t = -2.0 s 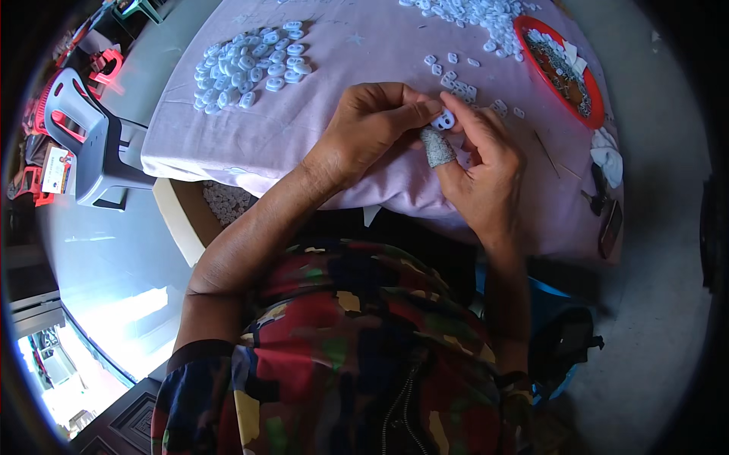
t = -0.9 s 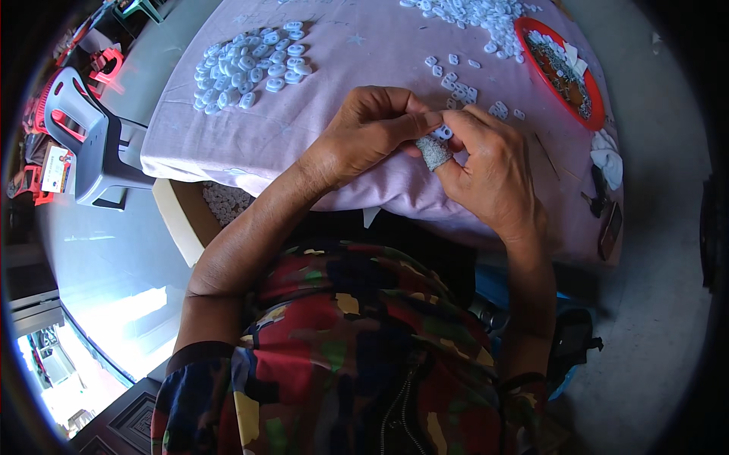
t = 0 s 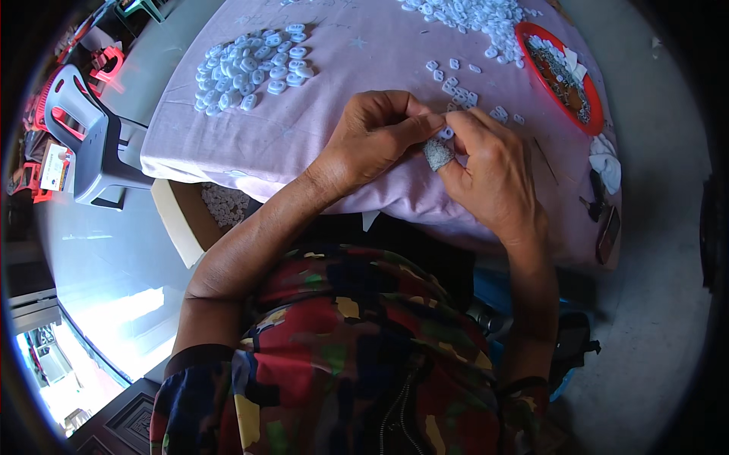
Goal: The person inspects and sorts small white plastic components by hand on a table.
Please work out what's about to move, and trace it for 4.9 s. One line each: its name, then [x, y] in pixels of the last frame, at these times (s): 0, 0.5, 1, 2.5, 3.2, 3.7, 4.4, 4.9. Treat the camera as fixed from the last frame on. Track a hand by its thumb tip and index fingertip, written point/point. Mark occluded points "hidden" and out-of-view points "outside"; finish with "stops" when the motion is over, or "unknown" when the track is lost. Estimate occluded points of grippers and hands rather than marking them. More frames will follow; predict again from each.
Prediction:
left hand: [435, 124]/[435, 132] [430, 120]/[434, 126] [432, 123]/[434, 130] [357, 83]/[364, 67] [447, 131]/[440, 124] [451, 121]/[459, 109] [454, 112]/[458, 110] [460, 120]/[468, 120]
right hand: [448, 143]/[452, 124] [447, 140]/[455, 131] [452, 140]/[454, 133] [462, 158]/[455, 142] [467, 145]/[468, 129] [480, 143]/[482, 132] [482, 141]/[487, 132] [480, 146]/[480, 133]

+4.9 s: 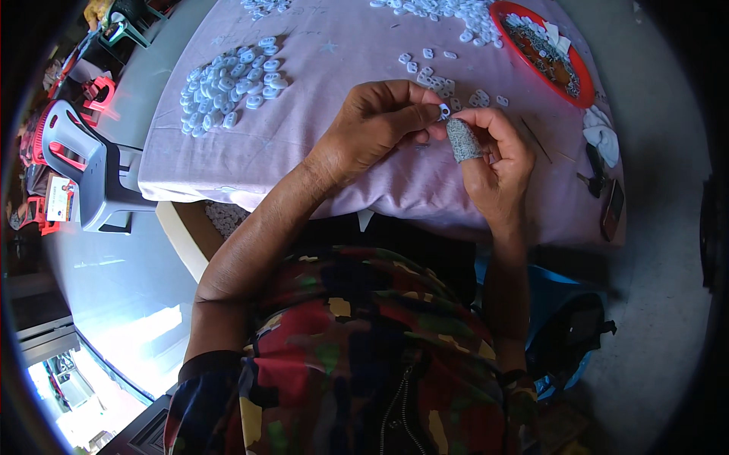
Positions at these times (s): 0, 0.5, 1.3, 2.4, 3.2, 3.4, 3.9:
small white plastic insert: [444, 111] [428, 104] [423, 113] [412, 112] [409, 117] [388, 97] [348, 83]
tiny metal spring: hidden [441, 121] [429, 121] hidden hidden [398, 104] [359, 88]
left hand: [435, 110]/[444, 108] [416, 101]/[425, 101] [412, 116]/[424, 109] [406, 119]/[415, 114] [404, 123]/[413, 115] [379, 102]/[388, 98] [343, 88]/[349, 85]
right hand: [461, 133]/[460, 120] [451, 138]/[451, 123] [439, 136]/[444, 123] [425, 131]/[427, 119] [432, 138]/[428, 126] [481, 96]/[470, 76] [477, 59]/[460, 44]

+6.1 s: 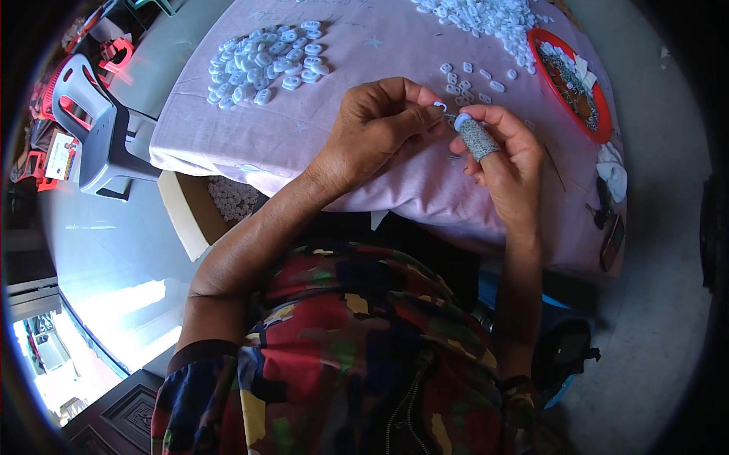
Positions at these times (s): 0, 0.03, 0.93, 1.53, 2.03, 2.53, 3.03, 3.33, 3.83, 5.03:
white oval plastic housing: [462, 122] [465, 122] [460, 120] [452, 121] [449, 122] [448, 121] [445, 119] [442, 110] [448, 123] [446, 128]
left hand: [432, 107]/[437, 108] [432, 107]/[437, 108] [432, 116]/[438, 112] [435, 116]/[441, 115] [434, 114]/[441, 115] [429, 116]/[439, 115] [431, 115]/[437, 115] [427, 105]/[435, 104] [432, 111]/[441, 115] [438, 114]/[440, 126]
right hand: [472, 131]/[463, 111] [473, 131]/[464, 112] [470, 138]/[466, 108] [461, 137]/[457, 107] [454, 138]/[455, 110] [452, 137]/[452, 111] [450, 134]/[449, 109] [442, 129]/[445, 96] [441, 135]/[452, 102] [450, 137]/[446, 107]

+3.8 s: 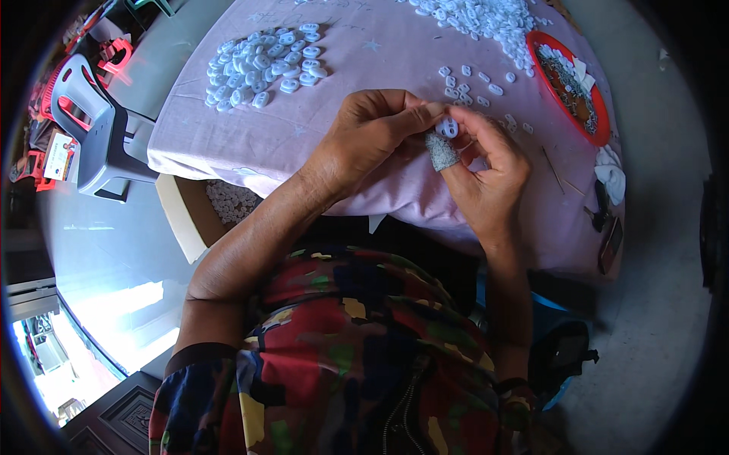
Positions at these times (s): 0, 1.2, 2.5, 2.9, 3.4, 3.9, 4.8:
left hand: [433, 116]/[441, 120] [439, 118]/[440, 130] [432, 119]/[434, 129] [433, 118]/[434, 127] [429, 121]/[429, 131] [426, 118]/[435, 126] [429, 126]/[438, 134]
right hand: [441, 139]/[452, 106] [450, 141]/[447, 112] [445, 141]/[439, 118] [449, 137]/[452, 127] [451, 141]/[445, 128] [442, 137]/[445, 112] [469, 144]/[465, 131]

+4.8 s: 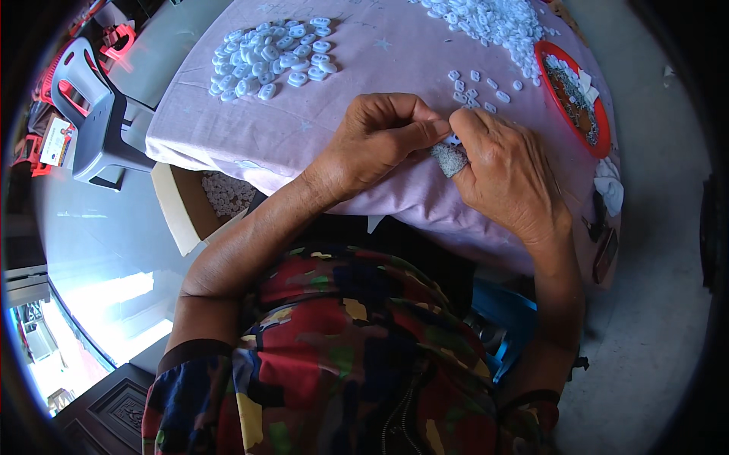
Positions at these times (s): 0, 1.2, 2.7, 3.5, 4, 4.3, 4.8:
left hand: [437, 128]/[444, 137] [433, 122]/[443, 128] [460, 134]/[462, 126] [462, 142]/[467, 139] [469, 151]/[478, 145] [467, 149]/[473, 144] [464, 150]/[464, 144]
right hand: [474, 148]/[471, 135] [454, 148]/[463, 132] [495, 166]/[490, 146] [482, 155]/[480, 139] [489, 159]/[488, 140] [488, 156]/[485, 141] [484, 166]/[484, 141]

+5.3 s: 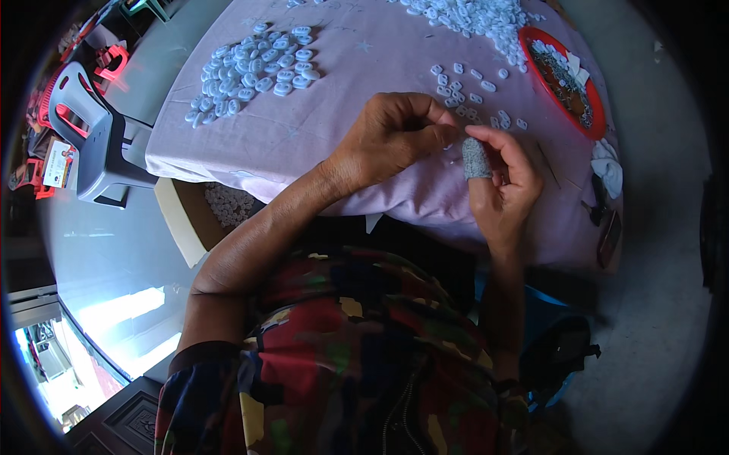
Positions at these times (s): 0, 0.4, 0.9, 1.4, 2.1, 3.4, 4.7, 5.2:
small white plastic insert: [448, 147] [449, 149] [453, 147] [448, 133] [454, 128] [453, 130] [452, 136] [446, 134]
left hand: [450, 137]/[456, 133] [449, 139]/[456, 135] [449, 137]/[460, 127] [445, 127]/[457, 120] [444, 120]/[453, 116] [446, 125]/[452, 124] [448, 132]/[454, 131] [444, 133]/[447, 131]
right hand: [474, 152]/[474, 129] [472, 151]/[472, 132] [469, 153]/[472, 138] [471, 156]/[474, 140] [464, 153]/[464, 138] [475, 153]/[474, 137] [470, 153]/[471, 137] [461, 145]/[462, 132]

